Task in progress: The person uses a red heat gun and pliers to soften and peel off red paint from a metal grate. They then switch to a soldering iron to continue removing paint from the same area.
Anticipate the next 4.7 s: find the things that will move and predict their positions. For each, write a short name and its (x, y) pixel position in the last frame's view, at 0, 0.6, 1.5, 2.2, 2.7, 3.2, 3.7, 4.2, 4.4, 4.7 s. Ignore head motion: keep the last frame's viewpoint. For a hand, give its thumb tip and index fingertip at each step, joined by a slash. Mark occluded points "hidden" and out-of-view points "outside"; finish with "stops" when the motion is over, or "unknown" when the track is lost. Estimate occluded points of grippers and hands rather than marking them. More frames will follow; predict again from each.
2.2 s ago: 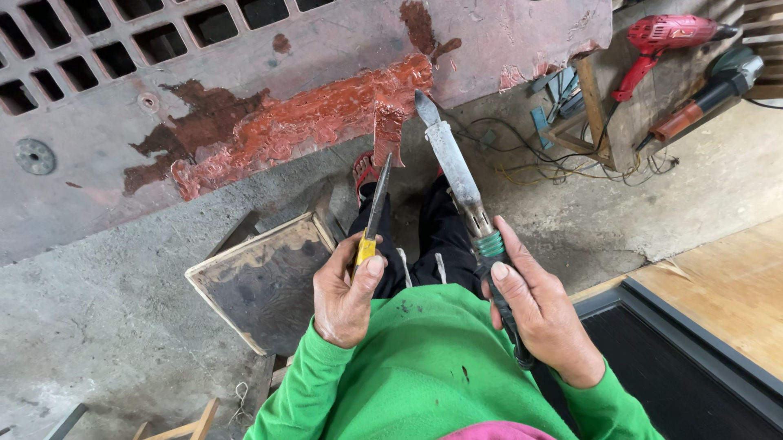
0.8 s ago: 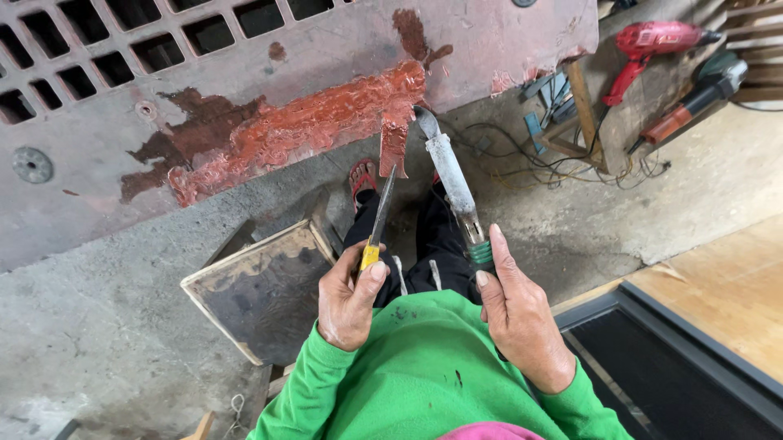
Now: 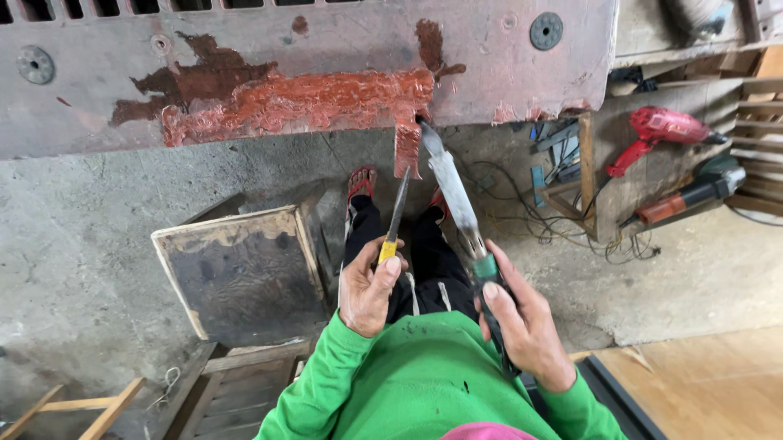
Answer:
soldering iron with green handle: (465, 220) (499, 238) (473, 210) (475, 173) (467, 188) (454, 188) (469, 176) (513, 227) (491, 245) (495, 259)
yellow-handled needle-nose pliers: (391, 235) (397, 231) (397, 229) (393, 228) (393, 224) (394, 223) (394, 225) (403, 230) (405, 236) (410, 246)
small red plastic strip: (407, 150) (408, 146) (401, 149) (393, 148) (395, 148) (393, 147) (394, 146) (410, 153) (412, 163) (420, 179)
left hand: (395, 261)/(398, 244) (404, 253)/(405, 236) (404, 252)/(406, 237) (398, 250)/(403, 236) (399, 247)/(404, 231) (398, 244)/(406, 231) (398, 247)/(406, 232) (409, 254)/(410, 235) (410, 258)/(413, 239) (414, 267)/(416, 249)
right hand: (487, 284)/(487, 237) (510, 302)/(517, 245) (510, 283)/(509, 225) (545, 237)/(538, 186) (534, 254)/(522, 195) (509, 259)/(502, 194) (524, 244)/(521, 183) (543, 303)/(548, 242) (509, 307)/(510, 252) (504, 304)/(513, 272)

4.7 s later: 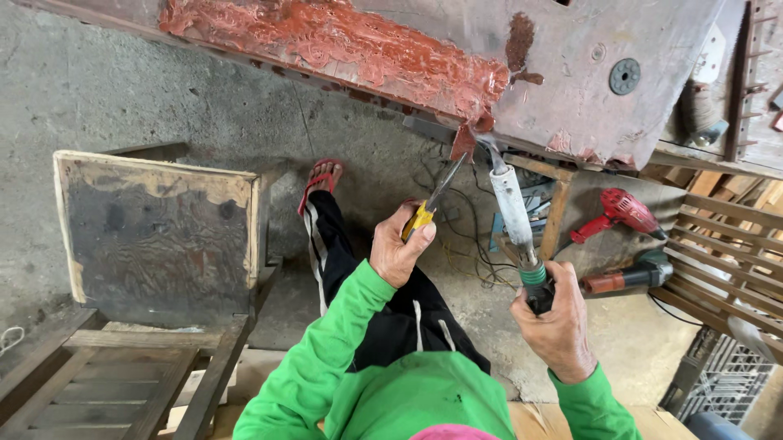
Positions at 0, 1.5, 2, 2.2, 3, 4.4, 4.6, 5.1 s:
soldering iron with green handle: (520, 236) (499, 215) (499, 216) (495, 214) (496, 218) (496, 212) stops
yellow-handled needle-nose pliers: (428, 208) (417, 211) (417, 209) (415, 207) (411, 205) (411, 204) (407, 205) (397, 205)
small red plastic strip: (462, 143) (445, 162) (445, 161) (441, 159) (434, 157) (437, 162) (435, 163) (426, 162)
left hand: (432, 227)/(429, 214) (420, 235)/(418, 218) (421, 231)/(417, 215) (418, 230)/(416, 210) (416, 227)/(413, 209) (415, 228)/(411, 204) (412, 229)/(407, 199) (403, 226)/(392, 196)
right hand: (515, 280)/(538, 250) (504, 238)/(529, 218) (507, 235)/(533, 219) (502, 244)/(530, 221) (508, 239)/(534, 220) (503, 225)/(525, 210) (508, 222)/(528, 206) (513, 218)/(529, 206)

